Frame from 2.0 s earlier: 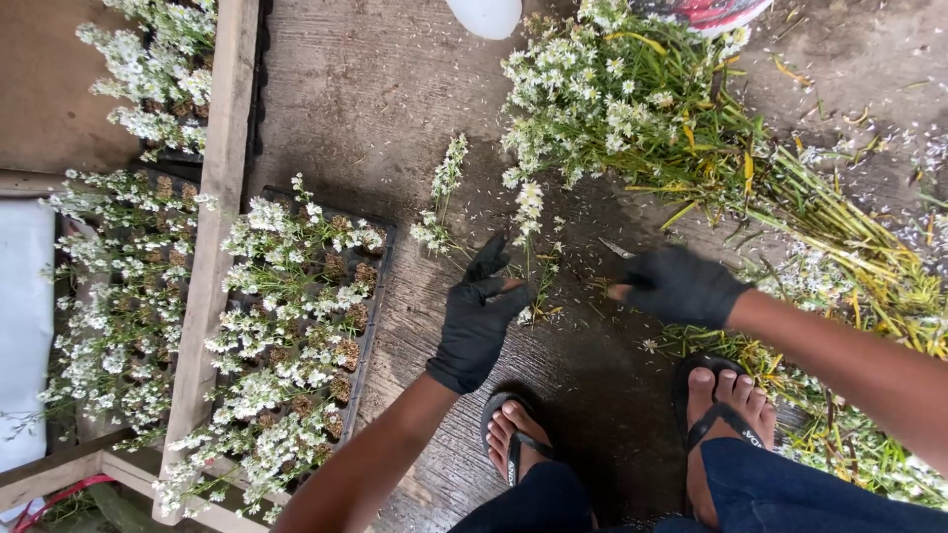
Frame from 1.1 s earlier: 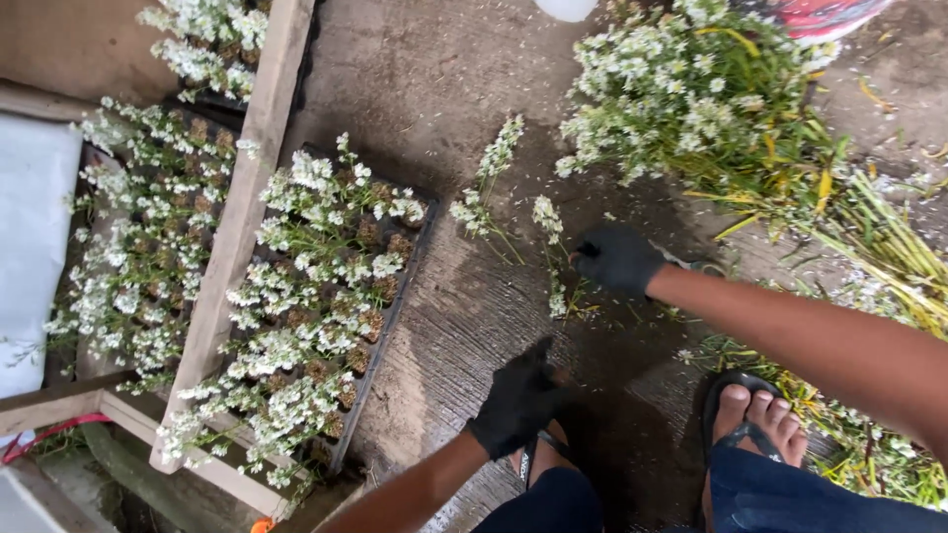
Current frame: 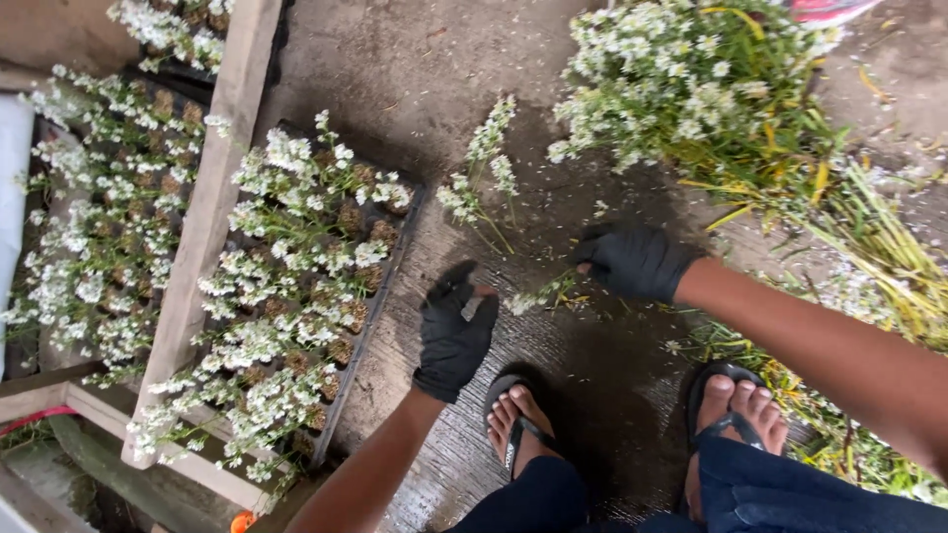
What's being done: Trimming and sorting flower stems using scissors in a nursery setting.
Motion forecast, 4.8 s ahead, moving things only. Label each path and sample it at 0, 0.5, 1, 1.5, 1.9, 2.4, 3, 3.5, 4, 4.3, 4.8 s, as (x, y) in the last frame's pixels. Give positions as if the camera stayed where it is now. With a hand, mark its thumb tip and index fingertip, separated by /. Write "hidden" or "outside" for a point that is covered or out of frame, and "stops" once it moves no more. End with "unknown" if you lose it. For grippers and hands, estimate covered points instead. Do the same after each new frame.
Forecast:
short white flower sprig: (536, 298) (573, 296) (580, 319) (560, 320) (550, 320) (558, 327) (562, 306) (548, 298) (561, 297) (566, 297) (670, 337)
left hand: (492, 294)/(491, 283) (566, 286)/(562, 266) (592, 294)/(596, 280) (594, 282)/(600, 280) (581, 285)/(590, 282) (594, 291)/(604, 289) (569, 283)/(584, 287) (547, 298)/(553, 286) (570, 292)/(578, 302) (574, 295)/(575, 292) (576, 295)/(566, 280)
right hand: (575, 272)/(579, 268) (606, 289)/(600, 287) (610, 276)/(598, 278) (603, 275)/(593, 279) (593, 288)/(584, 279) (591, 300)/(598, 295) (599, 272)/(593, 268) (600, 278)/(592, 274) (586, 301)/(575, 282) (580, 305)/(573, 296) (695, 338)/(692, 314)

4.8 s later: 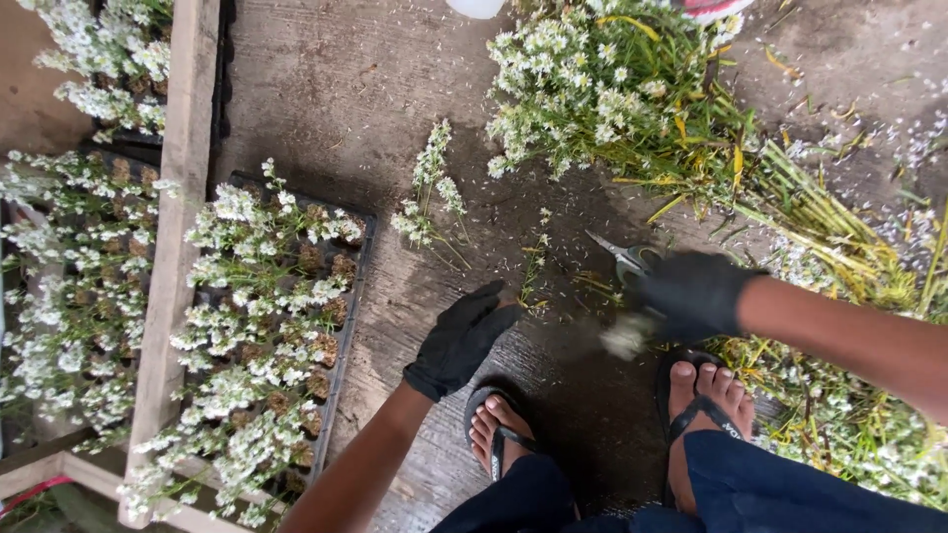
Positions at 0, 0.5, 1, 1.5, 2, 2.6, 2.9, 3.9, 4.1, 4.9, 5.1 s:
green-handled scissors: (624, 258) (624, 258) (624, 258) (624, 258) (624, 258) (624, 258) (624, 258) (624, 258) (618, 267) (582, 232) (582, 232)
thin sprig with few white blossoms: (536, 256) (536, 256) (536, 256) (536, 256) (536, 256) (492, 275) (495, 285) (480, 283) (452, 271) (408, 273) (406, 274)
left hand: (522, 307)/(516, 292) (506, 299)/(493, 287) (515, 309)/(514, 301) (501, 308)/(496, 301) (509, 311)/(503, 305) (510, 315)/(504, 306) (518, 310)/(505, 290) (504, 294)/(496, 288) (495, 279)/(484, 279) (464, 278)/(462, 275) (465, 281)/(463, 277)
right hand: (648, 333)/(644, 310) (700, 323)/(685, 301) (535, 261)/(528, 251) (555, 231)/(543, 216) (568, 261)/(582, 253) (539, 233)/(541, 237) (542, 245)/(542, 243) (631, 259)/(626, 244) (650, 308)/(647, 276) (559, 296)/(535, 271) (661, 334)/(624, 310)

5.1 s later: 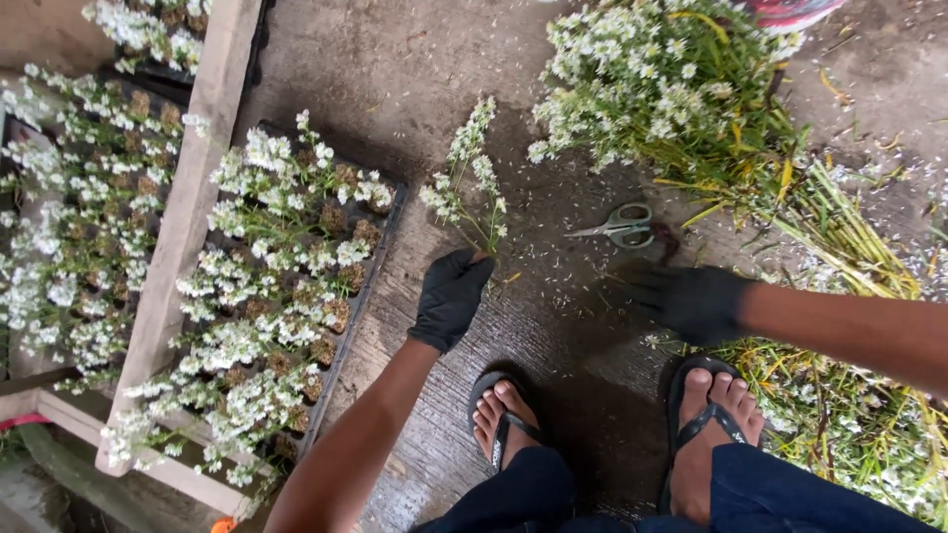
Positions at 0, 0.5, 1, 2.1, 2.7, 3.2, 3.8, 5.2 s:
left hand: (492, 262)/(490, 258) (495, 263)/(493, 260) (494, 259)/(491, 253) (502, 237)/(494, 239) (505, 242)/(497, 240) (504, 238)/(497, 238) (512, 239)/(501, 240) (531, 251)/(521, 249)
right hand: (681, 337)/(647, 310) (632, 318)/(603, 286) (651, 290)/(664, 283) (520, 292)/(516, 278) (532, 294)/(527, 298) (593, 322)/(594, 319) (628, 305)/(634, 295) (563, 319)/(562, 315)

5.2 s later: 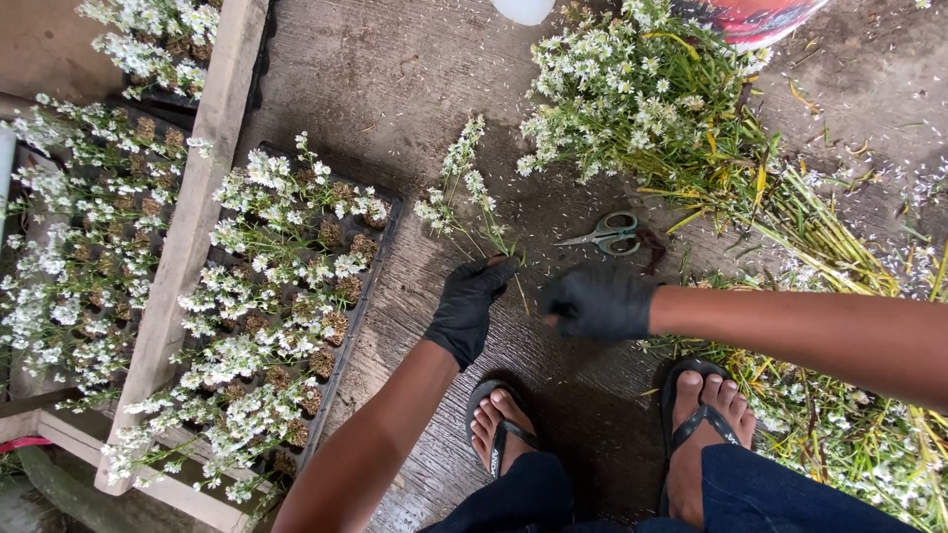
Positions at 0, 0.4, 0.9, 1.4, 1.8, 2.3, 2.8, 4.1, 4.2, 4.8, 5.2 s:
thin sprig with few white blossoms: (501, 240) (513, 243) (521, 251) (518, 244) (514, 241) (514, 238) (522, 242) (536, 229) stops
left hand: (521, 261)/(512, 259) (530, 262)/(522, 258) (533, 270)/(524, 270) (532, 256)/(534, 256) (536, 254)/(528, 250) (529, 260)/(524, 255) (536, 275)/(530, 262) (549, 287)/(546, 278) (547, 285)/(546, 281) (546, 286)/(538, 275) (545, 289)/(538, 277)
right hand: (553, 324)/(553, 321) (601, 314)/(610, 297) (533, 280)/(549, 268) (540, 273)/(544, 269) (558, 309)/(549, 301) (584, 290)/(578, 284) (533, 261)/(533, 254) (546, 263)/(548, 261) (547, 266)/(551, 263) (640, 315)/(636, 305) (577, 246)/(574, 238)

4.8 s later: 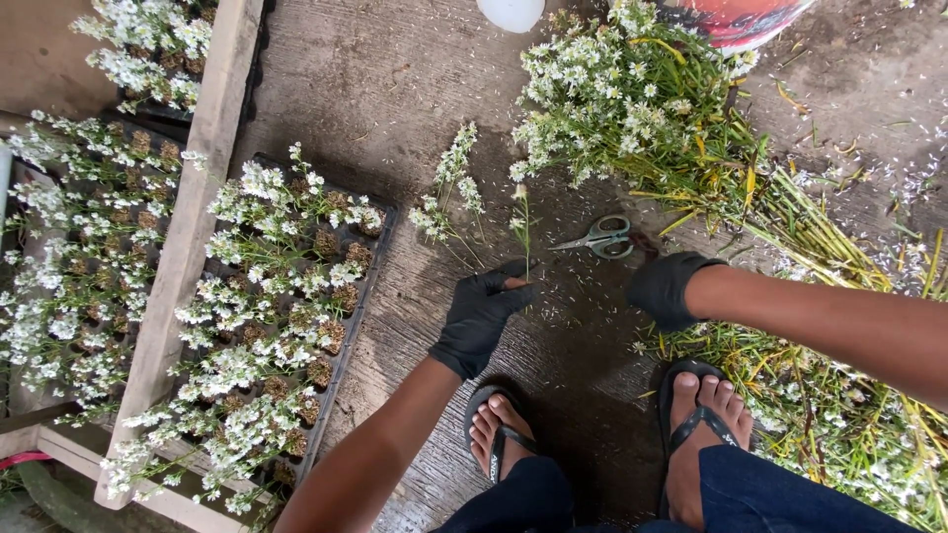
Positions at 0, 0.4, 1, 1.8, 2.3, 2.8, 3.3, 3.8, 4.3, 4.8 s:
thin sprig with few white blossoms: (523, 228) (529, 233) (533, 236) (528, 227) (533, 229) (537, 235) (533, 223) stops
right hand: (635, 316)/(631, 306) (569, 249)/(566, 241) (544, 242)/(548, 242) (547, 252)/(548, 250) (542, 252)/(545, 254) (539, 276)/(541, 272) (626, 321)/(631, 307) (546, 264)/(562, 242) (543, 252)/(556, 242) (551, 272)/(568, 265)

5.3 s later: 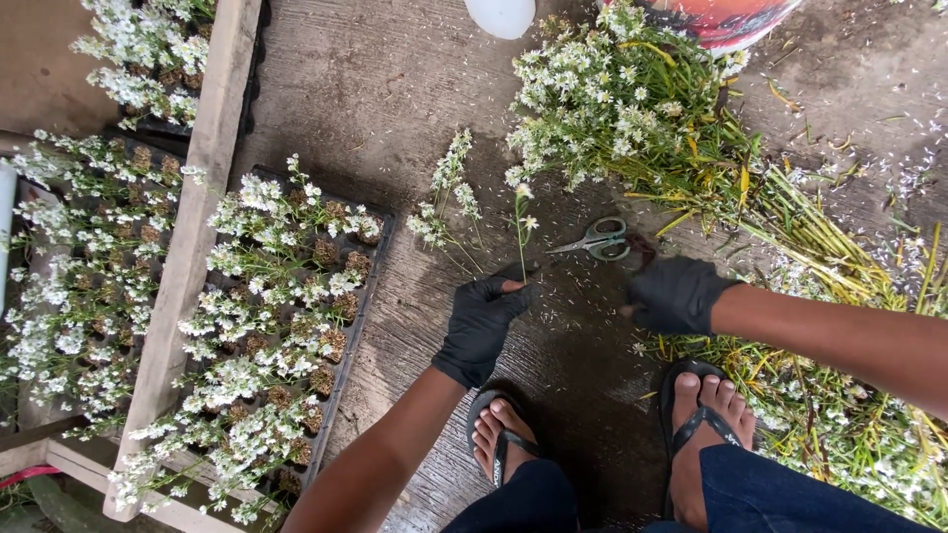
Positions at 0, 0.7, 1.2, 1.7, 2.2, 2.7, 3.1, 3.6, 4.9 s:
thin sprig with few white blossoms: (523, 228) (509, 232) (534, 262) (477, 243) (442, 241) hidden hidden hidden hidden
left hand: (543, 286)/(534, 274) (549, 284)/(542, 284) (548, 314)/(542, 314) (562, 411)/(566, 404) (555, 396)/(563, 392) (566, 359)/(575, 354) (588, 332)/(592, 324) (604, 299)/(607, 289) (620, 338)/(621, 333)
right hand: (636, 326)/(641, 307) (597, 276)/(591, 268) (540, 294)/(537, 300) (499, 272)/(515, 289) (608, 325)/(620, 329) (721, 254)/(718, 243) (693, 249)/(706, 222) (718, 228)/(730, 219) (752, 271)/(754, 269)

